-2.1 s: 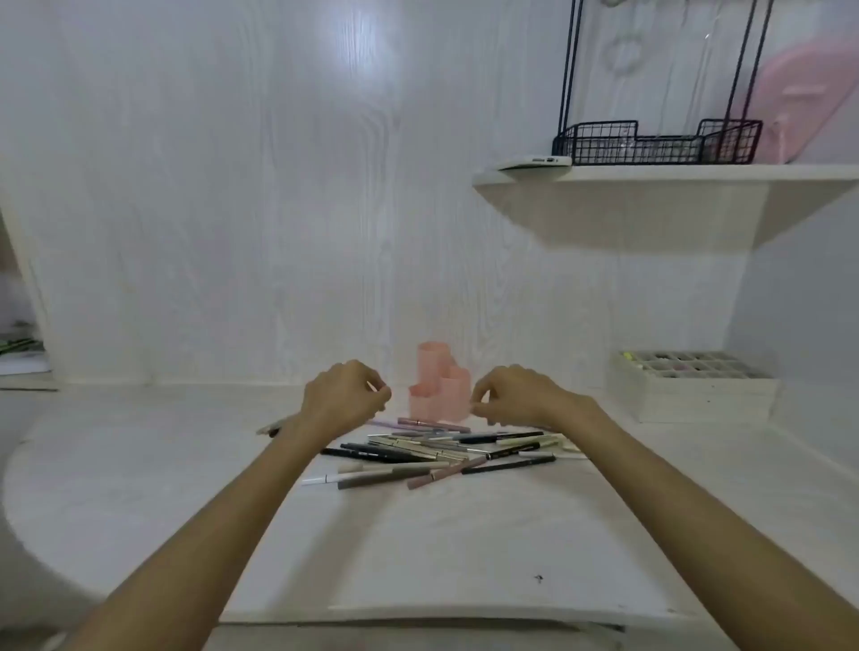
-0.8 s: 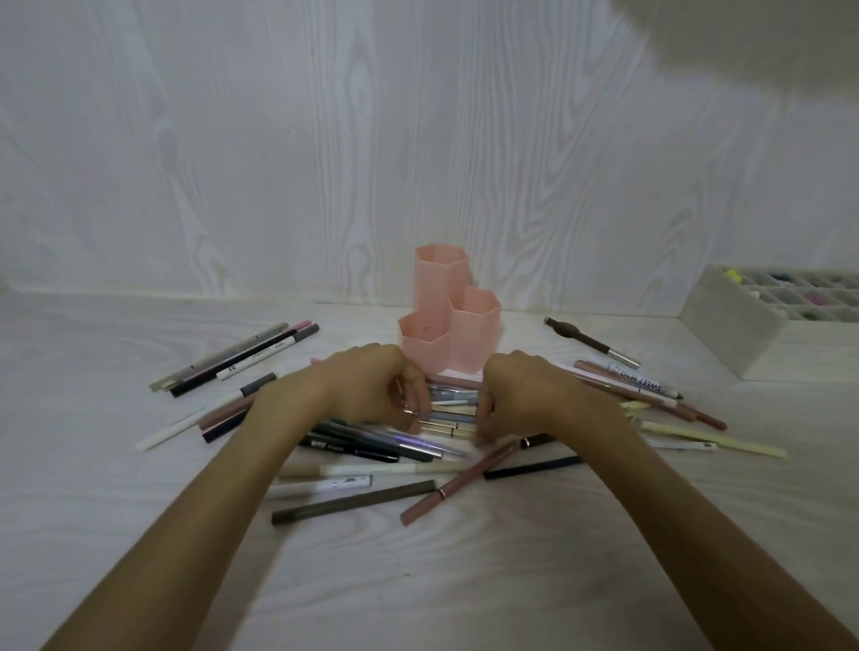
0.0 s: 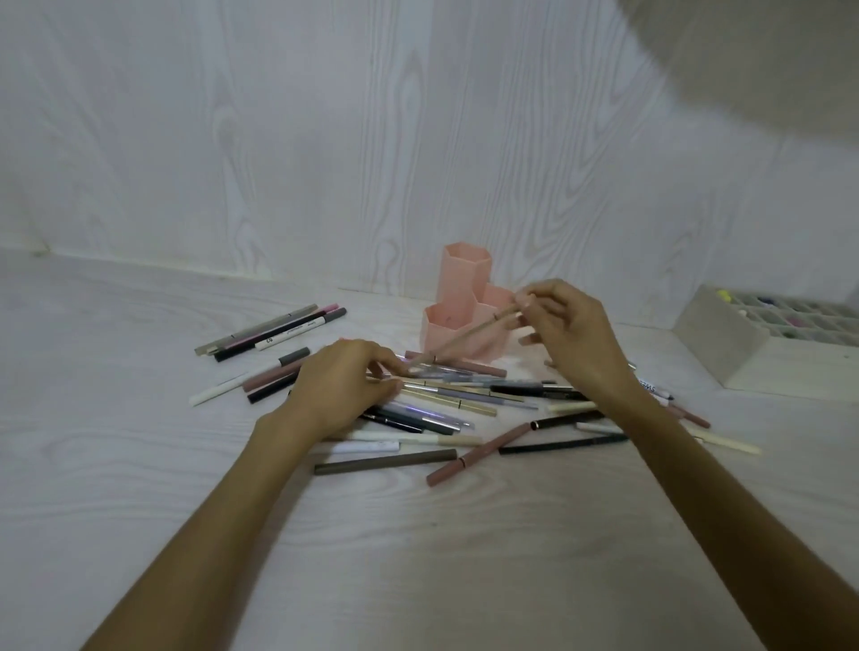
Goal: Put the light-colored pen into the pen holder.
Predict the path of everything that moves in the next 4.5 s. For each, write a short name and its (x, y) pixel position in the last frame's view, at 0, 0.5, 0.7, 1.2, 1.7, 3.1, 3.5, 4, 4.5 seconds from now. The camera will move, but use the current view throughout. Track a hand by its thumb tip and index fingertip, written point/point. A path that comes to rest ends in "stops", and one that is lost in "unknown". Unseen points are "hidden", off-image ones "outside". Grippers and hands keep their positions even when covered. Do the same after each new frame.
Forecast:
tan slim pen: (470, 330) (482, 219) (470, 244) (495, 247) (495, 247) (495, 247) (495, 247) hidden hidden
tan slim pen: (446, 400) (446, 400) (446, 400) (447, 371) (411, 183) (486, 244) (486, 244) hidden hidden
tan slim pen: hidden hidden hidden (473, 389) (473, 389) (498, 374) (545, 258) (484, 222) (478, 247)
left hand: (404, 382)/(409, 374) (408, 382)/(410, 379) (412, 381)/(416, 377) (411, 367)/(418, 366) (413, 193)/(429, 191) (393, 342)/(399, 343) (376, 387)/(383, 384) (376, 381)/(376, 387) (298, 338)/(305, 328)
right hand: (520, 297)/(514, 299) (495, 165)/(490, 168) (476, 205)/(472, 201) (541, 308)/(536, 294) (511, 402)/(511, 394) (547, 364)/(547, 357) (626, 250)/(620, 244) (494, 189)/(502, 186) (493, 230)/(488, 232)

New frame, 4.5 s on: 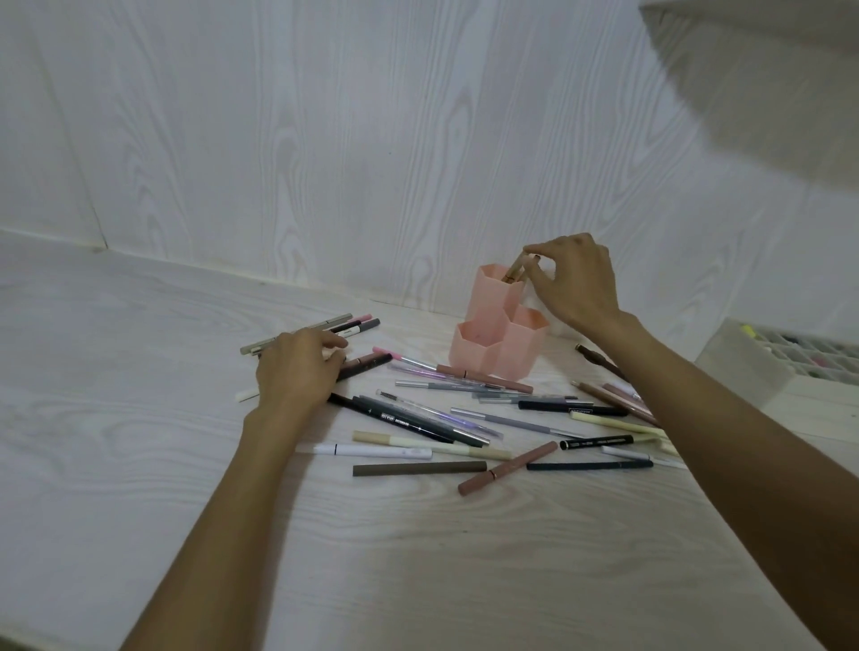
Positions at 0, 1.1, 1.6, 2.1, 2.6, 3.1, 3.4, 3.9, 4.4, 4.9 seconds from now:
gray brush with silver ends: (446, 387) (459, 386) (451, 367) (491, 199) (497, 265) (515, 264) (515, 264) (515, 264) hidden hidden
gray brush with silver ends: (526, 397) (526, 397) (526, 397) (526, 397) (526, 397) (526, 397) (526, 397) (533, 369) (549, 234) (516, 264)
left hand: (337, 344)/(343, 336) (411, 381)/(419, 377) (421, 351)/(426, 348) (491, 166)/(472, 156) (520, 233)/(508, 229) (511, 233)/(503, 217) (432, 337)/(444, 321) (408, 374)/(413, 359) (409, 378)/(418, 370) (407, 378)/(417, 371)
right hand: (530, 254)/(524, 256) (579, 402)/(565, 394) (570, 400)/(556, 390) (569, 400)/(556, 390) (571, 399)/(556, 385) (568, 405)/(561, 398) (564, 405)/(550, 399) (577, 367)/(569, 356) (579, 205)/(595, 175) (533, 265)/(523, 255)

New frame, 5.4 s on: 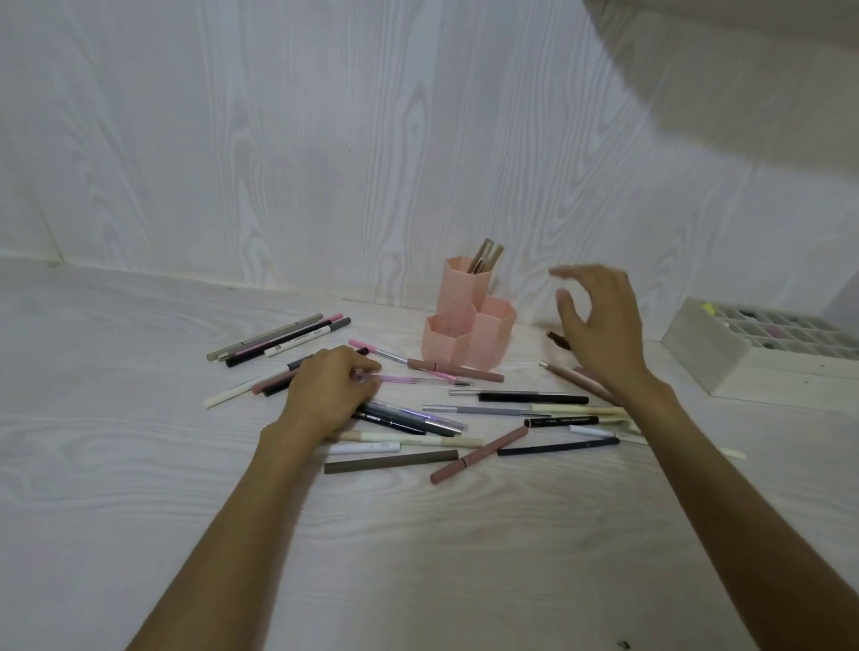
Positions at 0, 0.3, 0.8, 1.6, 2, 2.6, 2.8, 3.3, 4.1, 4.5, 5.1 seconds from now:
pink-purple thin brush: (413, 380) (411, 379) (420, 250) (446, 254) stops
gray brush with silver ends: (497, 393) (497, 393) (497, 393) (497, 393) (496, 403) (509, 387) (505, 378) (526, 354) (526, 218) (479, 253) (485, 261)
cream pen with beige cap: (405, 439) (405, 439) (405, 439) (405, 439) (405, 439) (405, 439) (405, 439) (405, 439) (405, 439) (407, 427) (409, 361)
left hand: (375, 373)/(379, 359) (376, 375)/(383, 372) (386, 240)/(382, 221) (459, 245)/(449, 246) (461, 250)/(449, 224) (369, 349)/(380, 342) (392, 361)/(389, 358) (437, 443)/(439, 427) (446, 432)/(448, 419) (446, 428)/(446, 418) (415, 365)/(419, 356)
right hand: (563, 289)/(552, 270) (560, 375)/(548, 365) (547, 393)/(539, 383) (543, 397)/(537, 387) (543, 400)/(535, 399) (540, 397)/(533, 388) (536, 384)/(528, 375) (557, 364)/(552, 354) (549, 191)/(564, 172) (487, 230)/(479, 220) (519, 366)/(513, 373)

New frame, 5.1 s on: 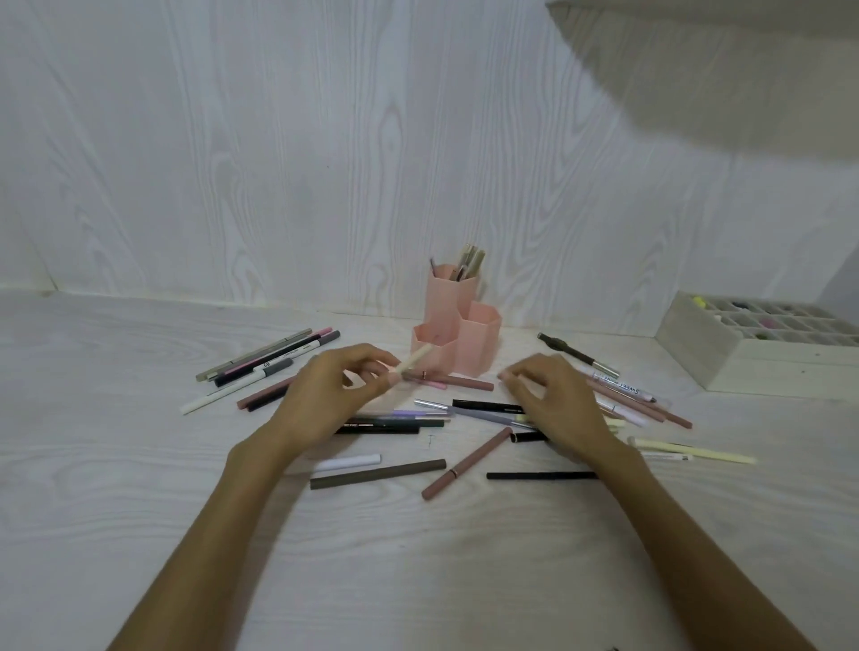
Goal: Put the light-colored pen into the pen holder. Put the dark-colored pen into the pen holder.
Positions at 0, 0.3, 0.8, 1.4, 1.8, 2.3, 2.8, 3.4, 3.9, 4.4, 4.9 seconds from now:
cream pen with beige cap: (392, 372) (372, 301) (455, 210) (454, 260) (450, 259) (450, 259) hidden hidden hidden hidden hidden
slim black pencil: (550, 475) (550, 475) (550, 475) (550, 475) (550, 475) (550, 475) (543, 394) (501, 281) (501, 296) stops
left hand: (399, 375)/(403, 367) (373, 282)/(369, 274) (452, 197)/(435, 155) (445, 242)/(446, 233) (446, 262)/(445, 263) (390, 498)/(386, 411) (386, 433)/(372, 403) (353, 401)/(359, 391) (293, 372)/(318, 354) (362, 386)/(373, 382) (386, 398)/(381, 395)
right hand: (505, 371)/(501, 378) (504, 395)/(497, 397) (505, 405)/(501, 406) (506, 404)/(504, 402) (514, 386)/(505, 384) (544, 547)/(533, 522) (524, 371)/(518, 357) (507, 273)/(524, 242) (491, 305)/(506, 255) (535, 374)/(526, 363) (514, 405)/(506, 400)

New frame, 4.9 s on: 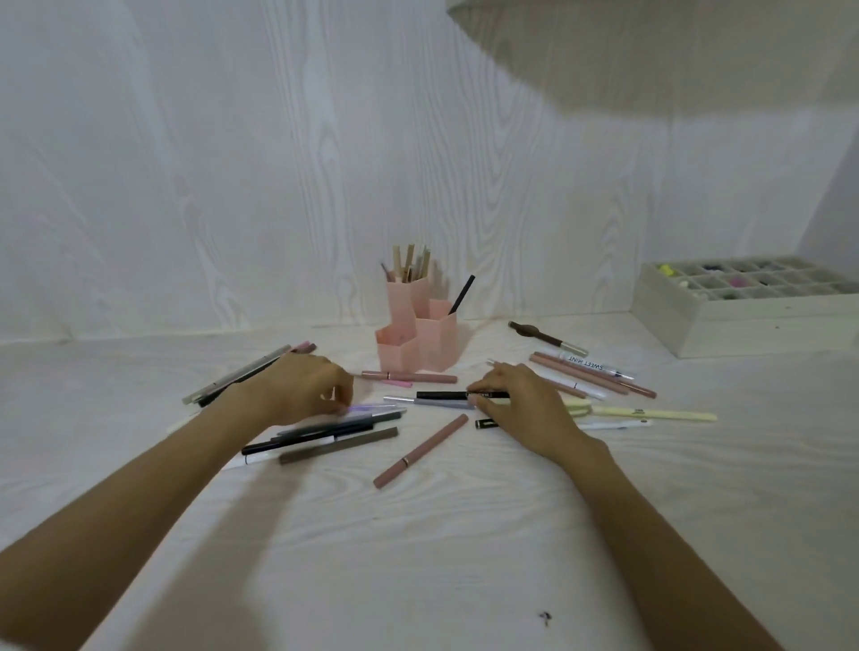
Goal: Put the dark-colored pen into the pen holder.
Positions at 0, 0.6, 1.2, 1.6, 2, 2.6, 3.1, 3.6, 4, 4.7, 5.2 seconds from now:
violet thin brush: (360, 407) (427, 253) (452, 293) stops
dusty pink pen: (421, 450) (421, 450) (421, 450) (421, 450) (421, 450) (390, 426) (386, 308) (371, 318) stops
black and gold pen: (490, 423) (490, 423) (490, 423) (490, 423) (490, 423) (490, 423) (490, 423) (490, 423) (490, 423) (504, 414) (461, 395)
left hand: (349, 401)/(346, 399) (433, 249)/(427, 245) (440, 301)/(424, 299) (340, 396)/(341, 400) (345, 436)/(340, 420) (338, 414)/(337, 417) (338, 413)/(337, 417) (338, 412)/(338, 415) (338, 412)/(339, 412) (345, 423)/(346, 414) (352, 435)/(352, 411)
right hand: (471, 394)/(466, 390) (471, 393)/(467, 389) (471, 390)/(465, 387) (470, 384)/(463, 372) (445, 400)/(439, 394) (390, 420)/(386, 416) (384, 297)/(386, 280) (376, 324)/(380, 325) (423, 341)/(407, 340) (523, 427)/(518, 410) (475, 406)/(471, 395)

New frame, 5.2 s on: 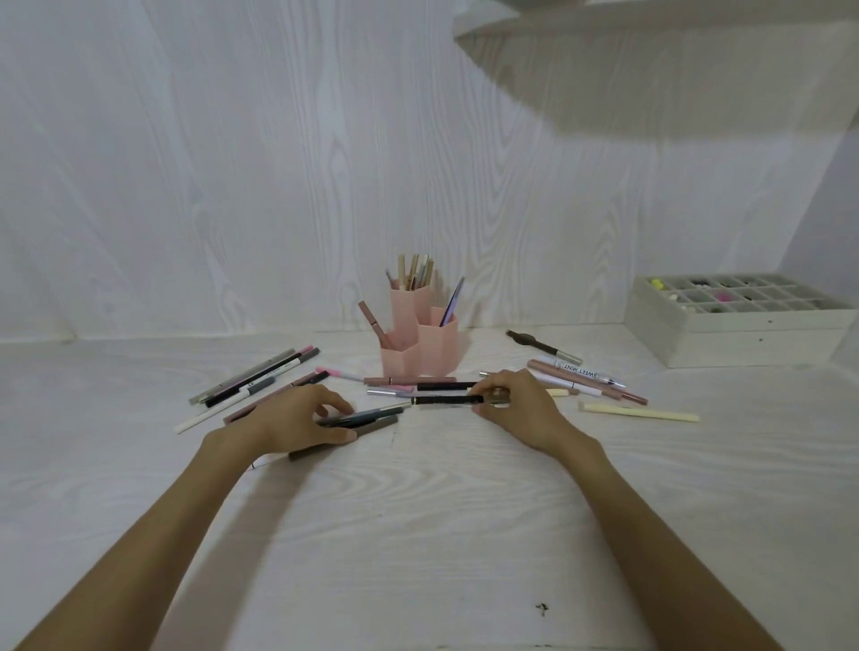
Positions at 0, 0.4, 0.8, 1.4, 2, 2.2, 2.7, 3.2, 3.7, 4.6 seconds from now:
black and gold pen: (460, 399) (457, 396) (485, 333) (443, 303) stops
pale yellow pen: (639, 412) (639, 412) (639, 412) (639, 412) (639, 412) (639, 412) (580, 468) (412, 425) (407, 421) (403, 418)
gray pen with silver cap: (356, 416) (356, 416) (356, 416) (356, 416) (356, 416) (356, 416) (356, 416) (345, 407) (346, 263) (384, 260)
left hand: (355, 435)/(354, 413) (363, 423)/(353, 398) (347, 429)/(338, 402) (325, 406)/(338, 398) (359, 423)/(343, 413) (357, 424)/(342, 409) (325, 405)/(338, 405) (330, 403)/(332, 400) (324, 301)/(326, 297) (409, 271)/(400, 280)
right hand: (474, 410)/(470, 399) (473, 396)/(467, 382) (493, 339)/(498, 325) (443, 300)/(451, 283) (497, 361)/(501, 350) (643, 517)/(626, 485) (543, 481)/(534, 469) (385, 429)/(384, 421) (384, 421)/(382, 412) (386, 417)/(384, 406)

